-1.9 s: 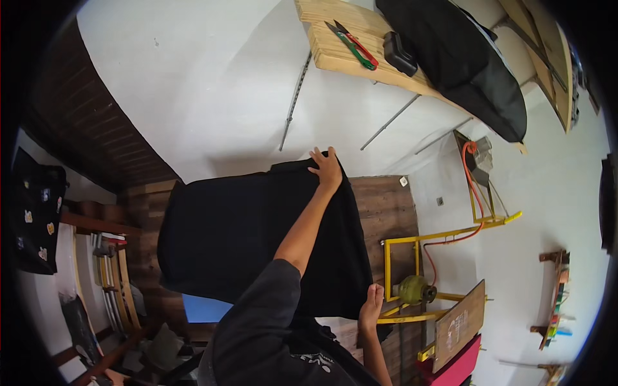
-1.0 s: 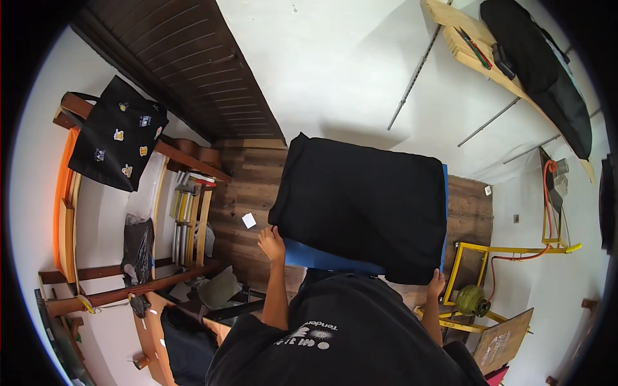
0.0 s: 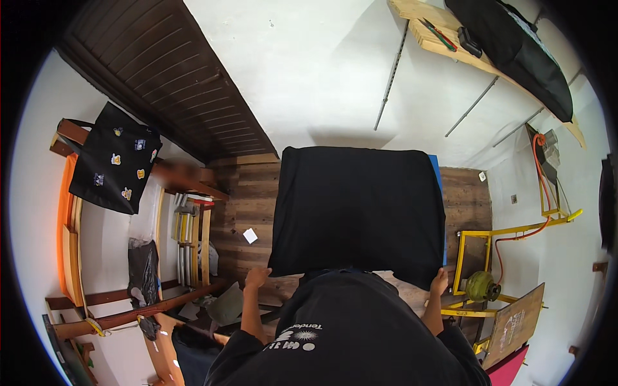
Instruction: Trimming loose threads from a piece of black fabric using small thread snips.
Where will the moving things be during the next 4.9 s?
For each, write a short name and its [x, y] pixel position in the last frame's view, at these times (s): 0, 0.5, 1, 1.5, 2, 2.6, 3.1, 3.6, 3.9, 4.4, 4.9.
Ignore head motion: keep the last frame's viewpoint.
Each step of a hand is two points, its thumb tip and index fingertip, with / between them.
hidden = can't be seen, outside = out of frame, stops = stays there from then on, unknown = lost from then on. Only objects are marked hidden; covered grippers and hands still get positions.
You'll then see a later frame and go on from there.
left hand: [273, 271]/[265, 273] [297, 174]/[290, 168] [274, 149]/[275, 156] [294, 150]/[290, 154] [287, 148]/[278, 146] [271, 150]/[270, 148] [275, 218]/[282, 225] [277, 253]/[263, 255] [278, 254]/[262, 255] [275, 270]/[263, 272] [273, 271]/[270, 276]
right hand: [442, 267]/[439, 273] [420, 241]/[435, 237] [408, 245]/[433, 239] unknown

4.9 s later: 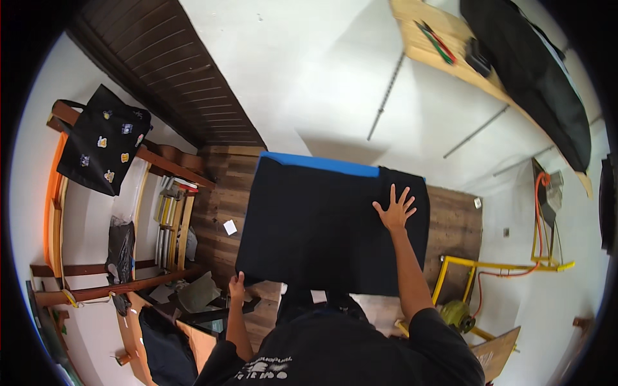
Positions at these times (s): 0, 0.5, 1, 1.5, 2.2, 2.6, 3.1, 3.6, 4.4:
black T-shirt: [330, 230] [327, 224] [331, 221] [337, 226] [342, 226] [343, 228] [343, 208] stops
left hand: [241, 271]/[239, 276] [290, 189]/[276, 174] [292, 173]/[280, 157] [246, 265]/[245, 277] [240, 265]/[243, 271] [231, 253]/[236, 257] [249, 197]/[258, 198] [322, 219]/[323, 221] [243, 229]/[241, 233]
right hand: [374, 204]/[394, 185] [355, 184]/[376, 167] [365, 177]/[387, 164] [411, 285]/[419, 290] [387, 301]/[393, 300] [414, 293]/[411, 302] [432, 225]/[422, 223] [412, 219]/[420, 223] [412, 251]/[411, 258]

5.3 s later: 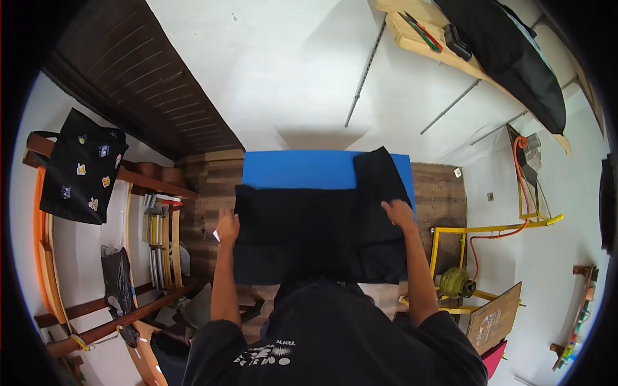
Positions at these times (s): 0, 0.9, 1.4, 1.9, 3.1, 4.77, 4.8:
black T-shirt: [323, 230] [314, 229] [318, 248] [321, 256] [352, 253] [469, 317] [474, 322]
left hand: [235, 216]/[230, 209] [240, 194]/[239, 188] [230, 255]/[229, 252] [242, 255]/[238, 261] [287, 253]/[269, 250] [406, 312]/[408, 311] [402, 309]/[403, 307]
right hand: [384, 202]/[392, 210] [388, 165]/[387, 161] [406, 284]/[407, 276] [396, 238]/[398, 226] [333, 259]/[336, 248] [469, 311]/[468, 301] [477, 315]/[477, 305]

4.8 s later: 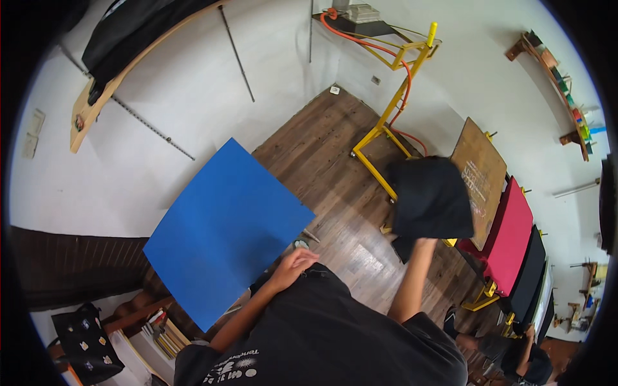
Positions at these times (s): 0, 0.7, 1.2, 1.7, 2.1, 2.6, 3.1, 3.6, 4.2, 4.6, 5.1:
black T-shirt: [430, 200] [451, 192] stops
black T-shirt: outside outside outside outside outside outside outside outside outside [159, 259] [185, 248]
left hand: [311, 261]/[314, 257] [240, 320]/[243, 319] outside outside outside outside unknown
right hand: [437, 186]/[428, 176] [290, 277]/[296, 274] [290, 295]/[294, 293] [257, 309]/[264, 305] outside outside outside outside unknown

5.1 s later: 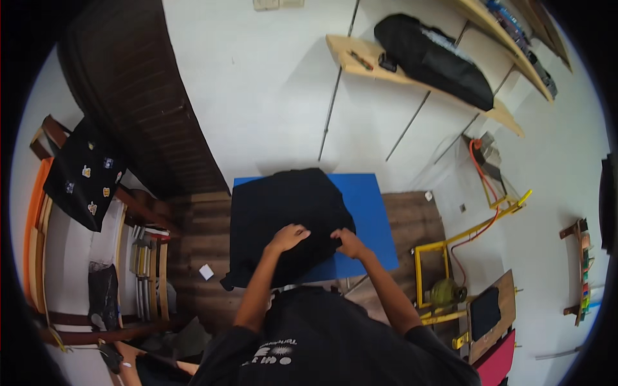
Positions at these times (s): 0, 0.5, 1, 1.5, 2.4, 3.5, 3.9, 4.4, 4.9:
black T-shirt: [288, 224] [290, 226] [284, 224] [283, 221] [366, 173] [303, 212] [303, 217] [315, 222] [312, 231]
red and green thread snips: [361, 61] [361, 61] [350, 55] [388, 137] [427, 170] [318, 220] [321, 223] [341, 200] [322, 214]
left hand: [310, 233]/[305, 233] [322, 269]/[306, 235] [350, 238]/[344, 234] [354, 204]/[351, 211] [353, 154]/[353, 134] [289, 222]/[294, 208] [274, 205]/[297, 209] [263, 196]/[310, 207] [299, 230]/[298, 230]
right hand: [337, 250]/[333, 237] [352, 98]/[352, 85] [355, 59]/[362, 59] [392, 138]/[387, 145] [401, 176]/[419, 185] [308, 229]/[328, 220] [314, 229]/[333, 221] [316, 205]/[322, 201] [308, 221]/[329, 219]

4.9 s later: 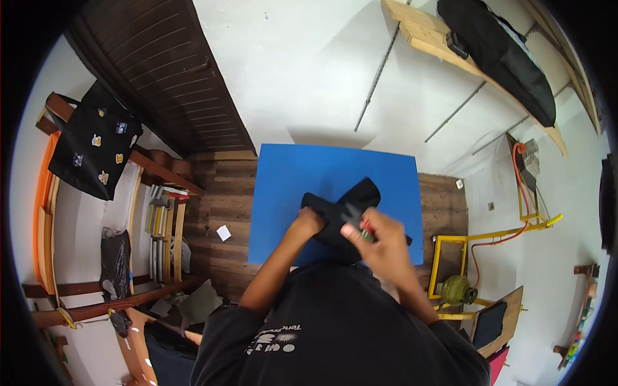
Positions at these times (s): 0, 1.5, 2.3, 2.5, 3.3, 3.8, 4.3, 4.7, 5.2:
black T-shirt: [340, 220] [344, 216] [346, 215] [346, 216] [352, 219] [357, 222] [350, 232] stops
red and green thread snips: [359, 224] [381, 240] [382, 237] [380, 240] [406, 229] [396, 195] [392, 190] [374, 227] [376, 221]
left hand: [327, 219]/[325, 217] [355, 243]/[359, 239] [363, 252]/[371, 227] [361, 253]/[369, 229] [318, 209]/[352, 214] [349, 231]/[341, 223] [340, 237]/[353, 220] [355, 241]/[365, 224] [333, 229]/[360, 226]
right hand: [343, 232]/[368, 233] [367, 255]/[389, 239] [371, 245]/[397, 238] [369, 246]/[395, 241] [377, 236]/[393, 208] [380, 200]/[392, 211] [378, 198]/[393, 205] [364, 235]/[386, 233] [364, 232]/[388, 233]

